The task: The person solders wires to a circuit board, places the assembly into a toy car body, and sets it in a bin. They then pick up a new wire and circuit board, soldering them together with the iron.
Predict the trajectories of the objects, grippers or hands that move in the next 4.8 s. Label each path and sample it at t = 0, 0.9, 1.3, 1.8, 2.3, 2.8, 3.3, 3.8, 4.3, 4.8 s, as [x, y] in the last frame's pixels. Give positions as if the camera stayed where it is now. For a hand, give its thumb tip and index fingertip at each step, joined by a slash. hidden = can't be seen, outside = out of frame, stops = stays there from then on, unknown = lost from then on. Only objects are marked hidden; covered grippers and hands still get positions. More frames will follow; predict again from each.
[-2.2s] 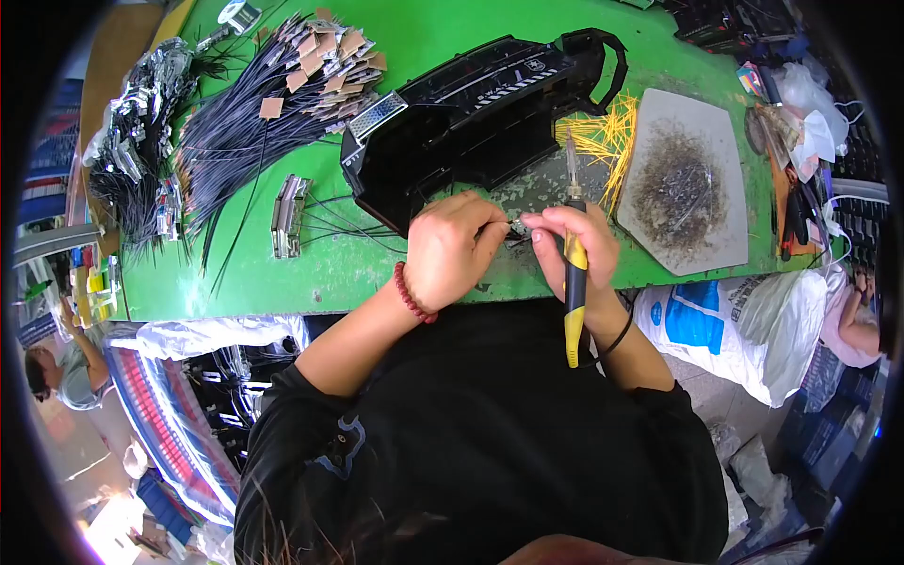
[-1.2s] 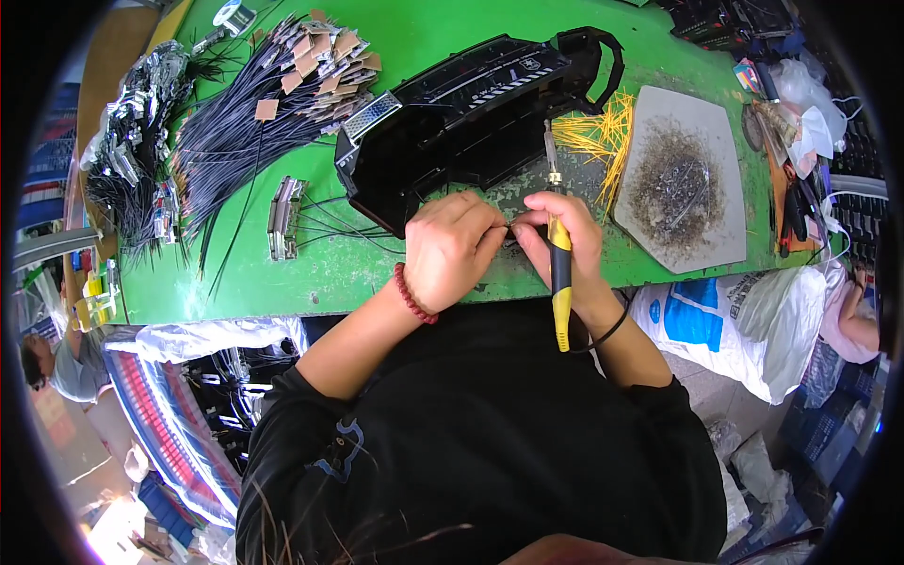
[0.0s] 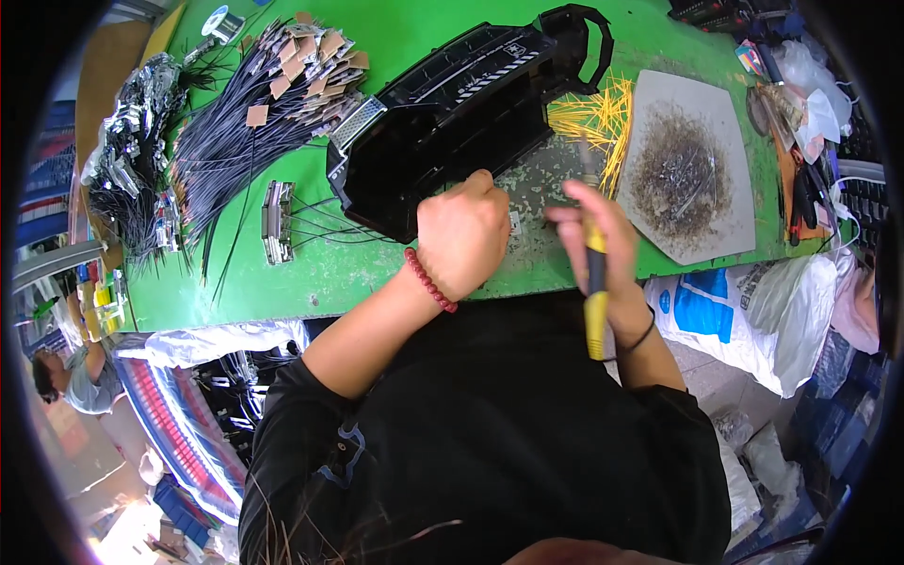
yellow and black soldering iron: [595, 254] [724, 267] [641, 261] [615, 261] [615, 263] [616, 261] [622, 259] [608, 272] stops
right hand: [558, 222]/[566, 187] [706, 228]/[706, 221] [607, 238]/[610, 229] [569, 242]/[574, 234] [571, 245]/[576, 233] [575, 249]/[583, 233] [579, 249]/[585, 231] [568, 258]/[578, 242] stops

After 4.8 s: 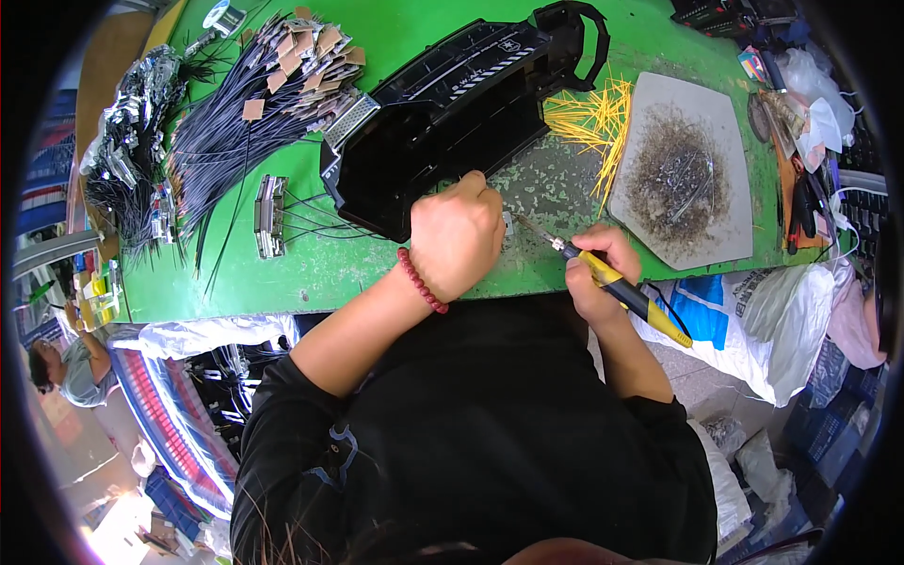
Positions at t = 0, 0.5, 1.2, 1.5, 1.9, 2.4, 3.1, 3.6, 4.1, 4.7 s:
yellow and black soldering iron: [609, 277] [570, 264] [540, 260] [545, 258] [613, 270] [720, 276] [724, 279] [604, 285] [589, 286] [603, 287]
right hand: [564, 262]/[575, 244] [541, 240]/[541, 228] [523, 251]/[514, 240] [524, 241]/[519, 231] [582, 252]/[584, 212] [700, 243]/[706, 235] [708, 241]/[711, 237] [565, 265]/[578, 253] [553, 267]/[565, 254] [566, 265]/[580, 251]

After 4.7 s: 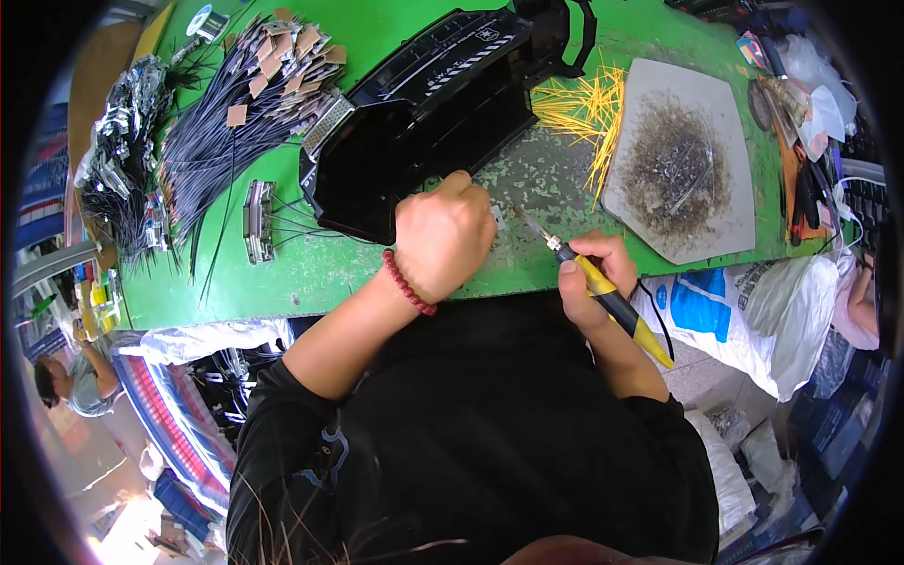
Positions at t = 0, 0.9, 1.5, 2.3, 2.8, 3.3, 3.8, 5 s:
yellow and black soldering iron: [597, 284] [560, 233] [548, 252] [554, 252] [593, 271] [600, 263] [589, 261] [642, 272]
left hand: [481, 210]/[471, 220] [490, 222]/[486, 212] [466, 187]/[458, 147] [474, 203]/[487, 187] [486, 225]/[498, 212] [510, 240]/[509, 231] [504, 244]/[503, 238] [490, 211]/[491, 208]
right hand: [559, 261]/[574, 246] [528, 201]/[536, 183] [523, 225]/[519, 211] [523, 223]/[520, 211] [529, 256]/[560, 218] [535, 251]/[568, 203] [527, 247]/[558, 205] [615, 249]/[605, 225]

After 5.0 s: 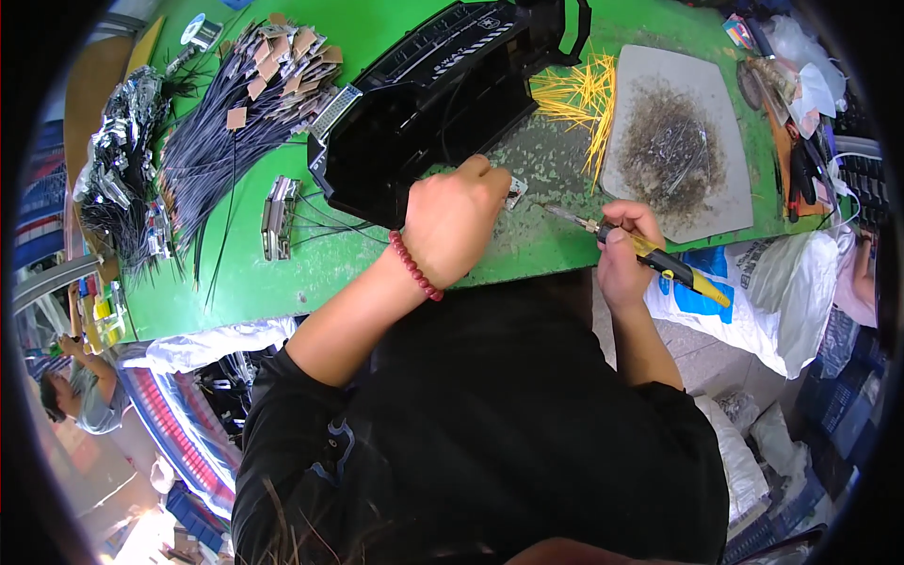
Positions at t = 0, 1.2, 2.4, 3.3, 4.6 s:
yellow and black soldering iron: [644, 251] [625, 264] [625, 265] [609, 252] [677, 173]
black toy car body: [431, 106] [431, 106] [431, 106] [431, 106] [448, 83]
chrome toy light bar with wires: [278, 218] [278, 218] [278, 218] [278, 218] outside
left hand: [492, 199]/[493, 197] [502, 197]/[501, 195] [504, 194]/[502, 194] [503, 195]/[502, 192] [434, 25]/[467, 10]
right hand: [617, 230]/[605, 208] [582, 246]/[597, 235] [582, 245]/[598, 234] [567, 227]/[573, 194] [642, 124]/[674, 108]

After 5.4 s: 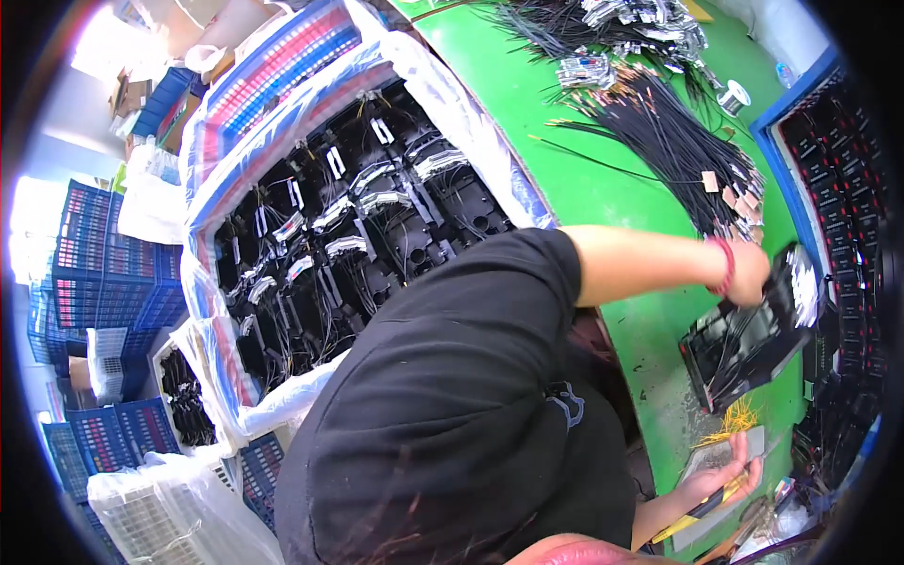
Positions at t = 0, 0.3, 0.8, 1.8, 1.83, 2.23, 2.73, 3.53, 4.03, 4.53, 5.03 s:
yellow and black soldering iron: [710, 503] [693, 474] [682, 448] [682, 455] [682, 455] [689, 448] [697, 466] [704, 482] [719, 490] [691, 463] [668, 547]
black toy car body: [749, 336] [456, 107] [325, 265] hidden hidden hidden hidden hidden hidden hidden hidden
chrome toy light bar with wires: [801, 287] [592, 227] [324, 202] hidden hidden hidden hidden hidden hidden hidden hidden
small circuit board with black wire: hidden hidden hidden hidden hidden [750, 270] [707, 428] [713, 439] [717, 446] [692, 388] [692, 388]
left hand: [749, 294]/[740, 282] [422, 75]/[416, 76] [300, 265]/[290, 264] [687, 216]/[690, 214] [712, 224]/[714, 223] [753, 257]/[755, 255] [664, 311]/[678, 315] [662, 237]/[666, 233] [675, 312]/[692, 314] [650, 294]/[661, 292] [725, 394]/[730, 390]
right hand: [736, 458]/[752, 450] [720, 434]/[735, 422] [703, 395]/[715, 381] [688, 426]/[698, 412] [689, 427]/[699, 413] [697, 418]/[705, 406] [704, 431]/[719, 434] [706, 448]/[723, 450] [718, 456]/[736, 460] [702, 429]/[712, 426] [685, 535]/[695, 522]

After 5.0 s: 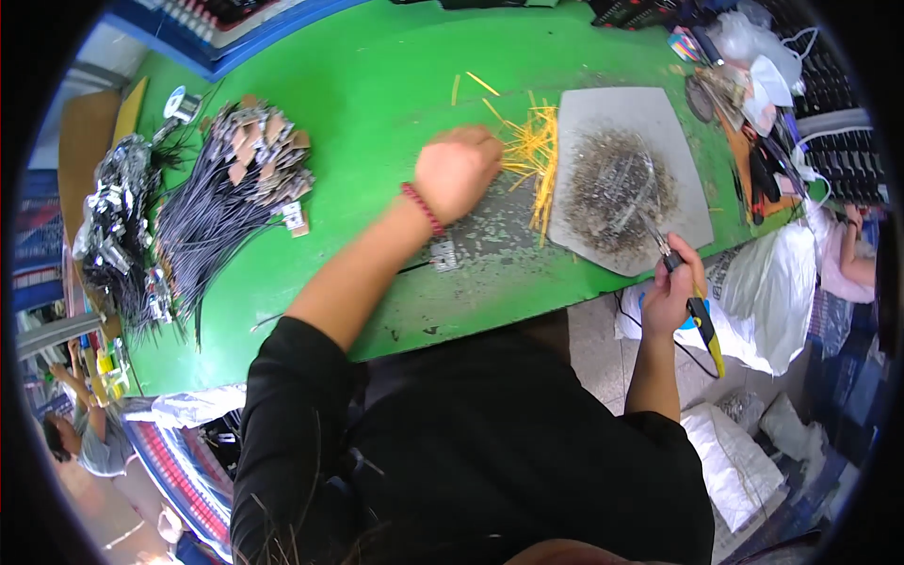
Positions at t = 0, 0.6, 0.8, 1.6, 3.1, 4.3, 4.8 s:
yellow and black soldering iron: [689, 290] [676, 249] [676, 249] [684, 247] [557, 293] [494, 294] [527, 298]
short yellow wire: hidden [487, 172] [471, 171] [421, 245] [439, 262] [422, 271] [467, 298]
left hand: [495, 165]/[492, 157] [466, 181]/[459, 176] [443, 179]/[440, 171] [415, 254]/[410, 248] [430, 267]/[423, 268] [399, 280]/[394, 280] [456, 304]/[451, 298]
right hand: [682, 263]/[674, 232] [643, 224]/[652, 215] [647, 224]/[656, 216] [652, 220]/[661, 211] [515, 285]/[526, 266] [459, 273]/[450, 253] [472, 305]/[477, 258]

